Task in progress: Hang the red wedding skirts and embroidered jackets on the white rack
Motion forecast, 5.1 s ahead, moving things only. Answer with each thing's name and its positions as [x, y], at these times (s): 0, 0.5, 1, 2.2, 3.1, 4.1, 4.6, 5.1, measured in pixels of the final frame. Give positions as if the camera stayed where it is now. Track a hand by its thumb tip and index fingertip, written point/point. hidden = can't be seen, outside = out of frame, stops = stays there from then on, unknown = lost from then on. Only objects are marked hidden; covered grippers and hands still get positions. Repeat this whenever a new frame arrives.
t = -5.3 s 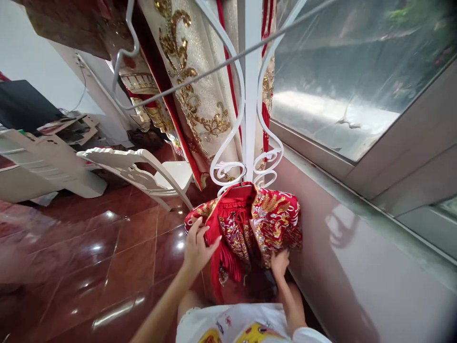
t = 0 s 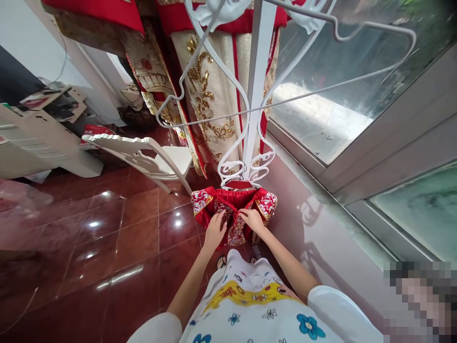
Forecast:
red embroidered pleated skirt: [234, 213] [235, 216] [234, 215] [231, 211] [226, 214] [209, 205] [214, 194] [221, 178]
red and black hanger: [238, 185] [238, 185] [238, 185] [238, 185] [236, 185] [230, 153] [228, 114] [224, 41]
white wire hanger: [278, 67] [278, 67] [278, 67] [278, 67] [278, 67] outside [423, 86] [340, 102]
left hand: [224, 225]/[225, 214] [225, 240]/[226, 240] [235, 217]/[234, 215] [226, 214]/[228, 217] [212, 201]/[211, 187] [165, 151]/[162, 148] unknown
right hand: [240, 215]/[237, 212] [250, 242]/[249, 240] [243, 234]/[244, 232] [231, 216]/[230, 216] [259, 199]/[258, 200] unknown

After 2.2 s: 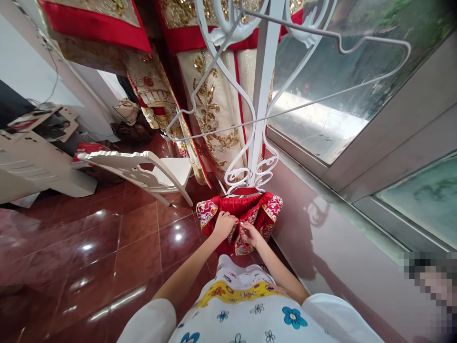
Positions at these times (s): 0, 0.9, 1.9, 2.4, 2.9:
red embroidered pleated skirt: [239, 219] [236, 223] [223, 215] [230, 204] [240, 187]
red and black hanger: [244, 191] [243, 192] [238, 161] [236, 124] [233, 58]
white wire hanger: [282, 76] [282, 76] outside [420, 87] [346, 105]
left hand: [236, 222]/[237, 226] [221, 210]/[218, 196] [176, 165]/[172, 162] unknown
right hand: [239, 224]/[238, 225] [268, 204]/[267, 205] outside [430, 59]/[419, 82] [367, 98]/[376, 79]

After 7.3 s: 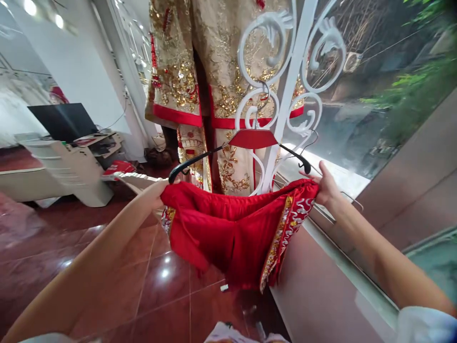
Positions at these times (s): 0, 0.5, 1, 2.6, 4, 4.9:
red embroidered pleated skirt: [236, 229] [238, 231] [242, 234] [254, 216] [255, 219] [247, 221]

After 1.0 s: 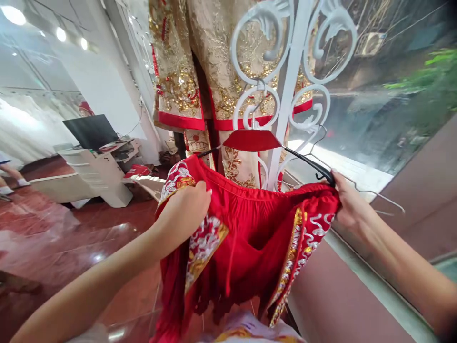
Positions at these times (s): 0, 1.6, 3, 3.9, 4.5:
red embroidered pleated skirt: [243, 238] [255, 219] [256, 223] [249, 225] [257, 218]
left hand: [206, 191]/[202, 201] [308, 147]/[300, 153] [206, 173]/[218, 154] [222, 153]/[222, 148] [223, 153]/[225, 145]
right hand: [327, 174]/[322, 183] [326, 183]/[311, 182] [304, 157]/[295, 140] [296, 162]/[292, 144] [298, 145]/[307, 159]

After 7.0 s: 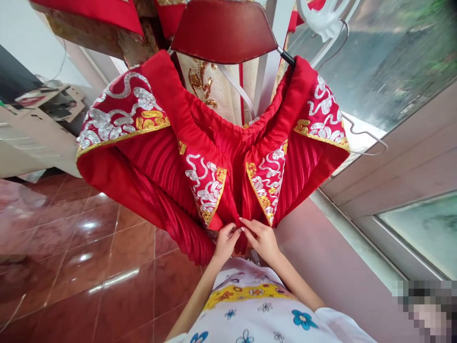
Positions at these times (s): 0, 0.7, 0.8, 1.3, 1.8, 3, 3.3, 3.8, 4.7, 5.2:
red embroidered pleated skirt: [225, 167] [224, 170] [224, 170] [226, 166] [227, 167] [230, 173] [228, 170] [233, 163] [237, 177] [238, 172]
left hand: [243, 229]/[241, 233] [244, 229]/[241, 234] [243, 229]/[241, 233] [244, 230]/[242, 235] [241, 230]/[240, 239] [235, 214]/[240, 209] [236, 216]/[241, 215] [241, 168]/[241, 165] [263, 256]/[257, 260] [243, 216]/[249, 210]
right hand: [246, 228]/[239, 220] [249, 229]/[244, 228] [249, 229]/[244, 227] [249, 237]/[244, 237] [245, 233]/[245, 240] [239, 195]/[235, 202] [234, 176]/[230, 192] [240, 166]/[241, 172] [259, 199]/[258, 206] [253, 194]/[255, 195]

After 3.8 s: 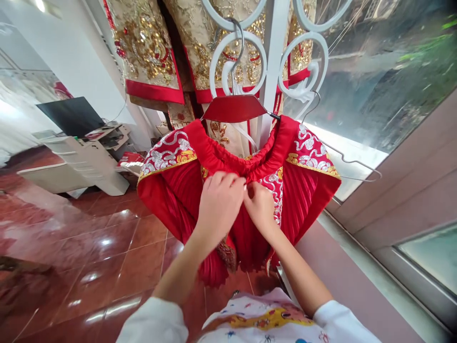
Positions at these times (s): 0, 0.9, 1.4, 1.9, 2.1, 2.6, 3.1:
red embroidered pleated skirt: [239, 186] [242, 197] [243, 193] [242, 189] stops
left hand: [244, 189]/[245, 187] [262, 269]/[257, 272] [246, 231]/[251, 226] [245, 206]/[246, 212] [256, 231]/[257, 234] [230, 223]/[231, 210] [233, 213]/[231, 208]
right hand: [246, 189]/[246, 193] [261, 217]/[260, 224] [255, 212]/[258, 214] [260, 217]/[262, 219] [257, 218]/[255, 221] [247, 226]/[248, 226] [243, 234]/[244, 234]

